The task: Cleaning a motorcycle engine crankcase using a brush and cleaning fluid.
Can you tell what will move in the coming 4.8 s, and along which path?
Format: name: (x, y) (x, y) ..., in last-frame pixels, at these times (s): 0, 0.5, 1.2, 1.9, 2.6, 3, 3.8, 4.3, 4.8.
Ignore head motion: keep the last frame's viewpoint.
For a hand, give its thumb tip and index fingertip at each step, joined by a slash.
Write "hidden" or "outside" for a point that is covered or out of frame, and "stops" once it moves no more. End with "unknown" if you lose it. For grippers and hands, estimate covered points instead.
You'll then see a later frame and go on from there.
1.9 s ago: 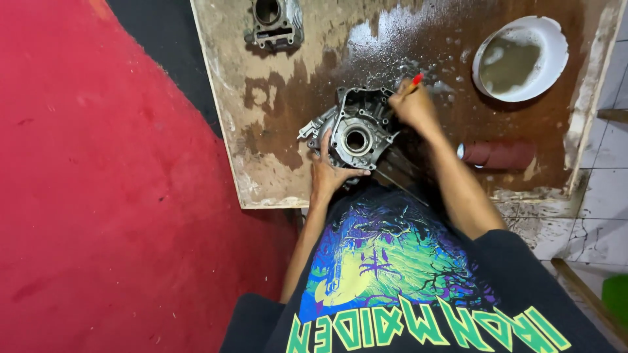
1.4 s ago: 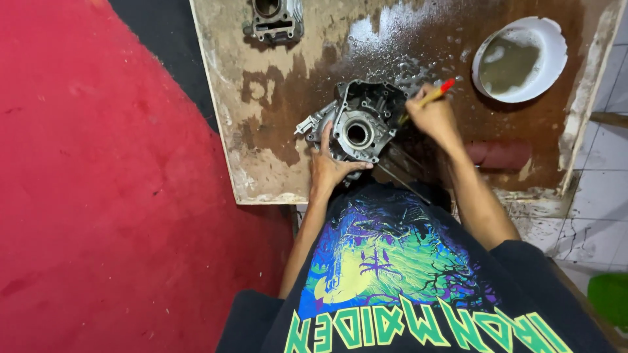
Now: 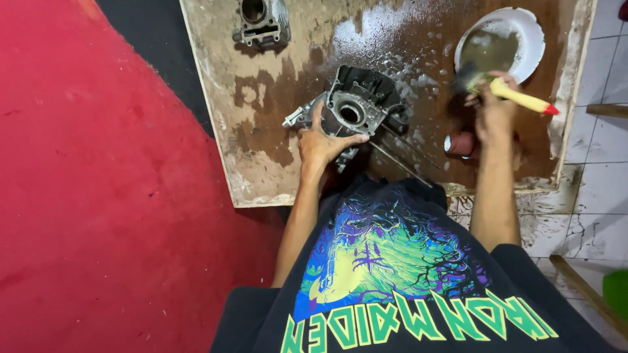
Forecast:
yellow paintbrush with red tip: (500, 89) (444, 119) (427, 122) (434, 96) (425, 63) (404, 81) (392, 104) (378, 91) (366, 107)
left hand: (364, 142)/(316, 99) (364, 139)/(318, 96) (363, 137)/(317, 95) (362, 143)/(316, 98) (355, 151)/(314, 105) (356, 149)/(314, 104) (354, 149)/(313, 102) (353, 150)/(310, 104) (353, 154)/(312, 107)
right hand: (481, 81)/(488, 74) (432, 120)/(430, 108) (418, 121)/(416, 110) (417, 94)/(417, 94) (410, 69)/(413, 67) (392, 77)/(395, 79) (380, 104)/(383, 103) (369, 86)/(370, 88) (357, 104)/(361, 117)

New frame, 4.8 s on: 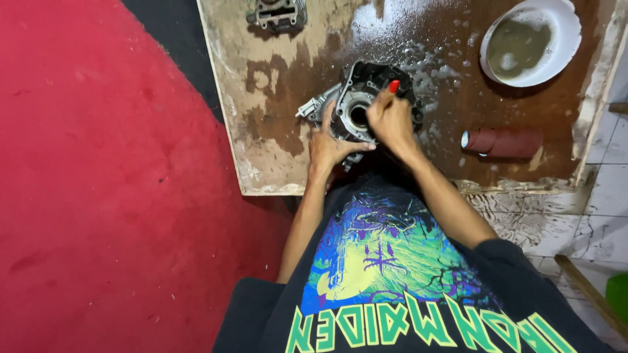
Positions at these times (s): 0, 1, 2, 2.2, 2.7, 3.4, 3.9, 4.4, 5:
silver metal engine crankcase: (363, 108) (361, 117) (360, 117) (357, 116) (355, 118) (353, 115) stops
yellow paintbrush with red tip: (387, 101) (379, 145) (394, 140) (373, 124) (371, 141) (368, 136) (377, 83) (363, 80) (388, 91)
left hand: (371, 150)/(331, 99) (361, 162)/(325, 114) (363, 159)/(325, 114) (366, 161)/(327, 115) (331, 131)/(300, 119) (330, 128)/(309, 136) stops
right hand: (378, 98)/(380, 111) (376, 153)/(370, 146) (384, 140)/(385, 133) (362, 122)/(361, 113) (363, 149)/(369, 152) (362, 135)/(367, 138) (362, 88)/(366, 85) (353, 88)/(363, 89) (376, 106)/(383, 101)

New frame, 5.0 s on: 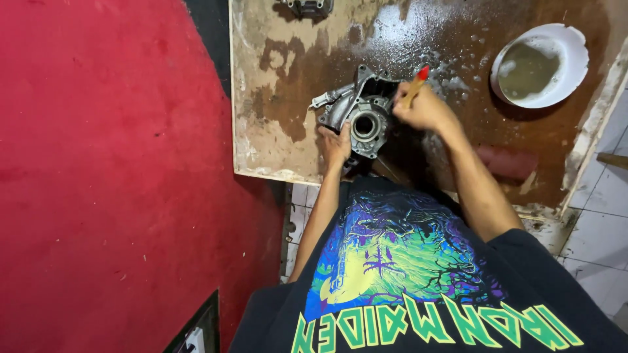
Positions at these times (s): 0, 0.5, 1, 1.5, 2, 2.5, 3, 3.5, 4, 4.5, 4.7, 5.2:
yellow paintbrush with red tip: (410, 93) (418, 101) (414, 105) (396, 87) (415, 67) (405, 72) (567, 72) (555, 90) (566, 104) (567, 103) (548, 101) (414, 113)
left hand: (348, 121)/(322, 126) (347, 120)/(321, 126) (348, 121)/(323, 128) (349, 121)/(325, 128) (348, 123)/(324, 127) (348, 120)/(319, 125) (349, 123)/(324, 126) (348, 126)/(324, 129) (347, 124)/(322, 127) (347, 124)/(322, 129) (348, 127)/(325, 132) (357, 137)/(319, 134)
right hand: (396, 106)/(404, 103) (400, 107)/(402, 106) (398, 106)/(399, 105) (392, 77)/(393, 85) (401, 72)/(401, 83) (404, 70)/(402, 76) (563, 66)/(565, 64) (546, 86)/(549, 83) (567, 91)/(558, 92) (589, 102)/(562, 95) (565, 99)/(544, 88) (403, 102)/(408, 98)

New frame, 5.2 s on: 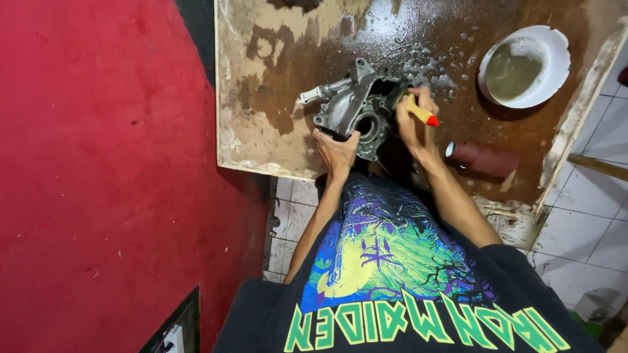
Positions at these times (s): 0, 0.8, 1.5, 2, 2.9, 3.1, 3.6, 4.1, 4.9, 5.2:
yellow paintbrush with red tip: (415, 109) (422, 101) (409, 87) (381, 82) (350, 124) (369, 122) (369, 124) (415, 125) (380, 134) (397, 122)
left hand: (355, 131)/(315, 127) (343, 129)/(319, 131) (345, 128)/(315, 133) (347, 126)/(333, 117) (343, 130)/(327, 124) (347, 132)/(317, 130) (347, 147)/(322, 125) (344, 147)/(321, 127) (355, 145)/(327, 136) (356, 141)/(323, 136)
right hand: (404, 98)/(410, 94) (408, 97)/(409, 84) (403, 77)/(400, 76) (362, 83)/(358, 83) (343, 124)/(343, 113) (359, 120)/(357, 119) (352, 126)/(348, 114) (408, 123)/(390, 104) (372, 130)/(374, 118) (381, 124)/(385, 125)

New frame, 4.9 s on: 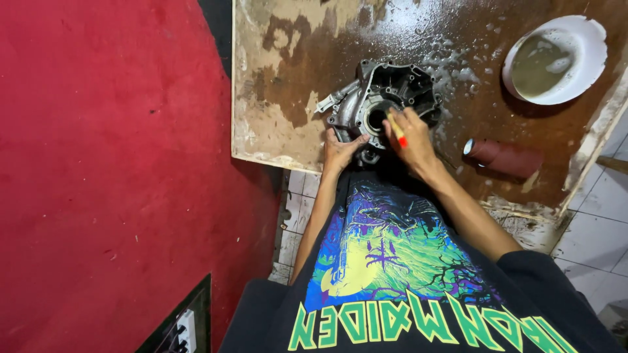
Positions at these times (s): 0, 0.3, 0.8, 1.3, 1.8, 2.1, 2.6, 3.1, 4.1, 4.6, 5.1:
yellow paintbrush with red tip: (394, 126) (413, 114) (423, 98) (413, 109) (419, 99) (397, 107) (417, 108) (395, 106) (400, 104) (398, 108) (398, 95)
right hand: (387, 122)/(389, 110) (396, 116)/(401, 117) (422, 91)/(420, 94) (407, 101)/(410, 108) (414, 89)/(423, 99) (387, 107)/(391, 110) (408, 104)/(414, 110) (386, 106)/(396, 109) (389, 106)/(404, 110) (387, 103)/(391, 113) (390, 89)/(392, 100)

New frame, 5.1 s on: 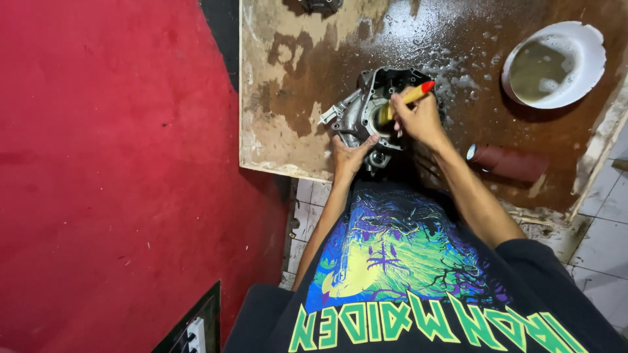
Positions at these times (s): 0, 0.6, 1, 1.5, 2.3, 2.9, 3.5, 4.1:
silver metal engine crankcase: (379, 115) (379, 114) (380, 113) (382, 100) (389, 92) (391, 94) (390, 104) (384, 113)
yellow paintbrush with red tip: (401, 102) (410, 108) (456, 103) (554, 85) (581, 88) (594, 96) (566, 100) (505, 106)
left hand: (378, 137)/(336, 134) (376, 138)/(341, 133) (361, 135)/(342, 127) (357, 120)/(354, 111) (377, 116)/(379, 94) (392, 119)/(388, 110) (376, 129)/(382, 127) (368, 136)/(354, 139)
right hand: (393, 95)/(395, 107) (406, 99)/(407, 111) (455, 95)/(452, 95) (562, 78)/(561, 74) (598, 81)/(584, 79) (617, 96)/(610, 82) (583, 95)/(573, 88) (502, 101)/(507, 100)

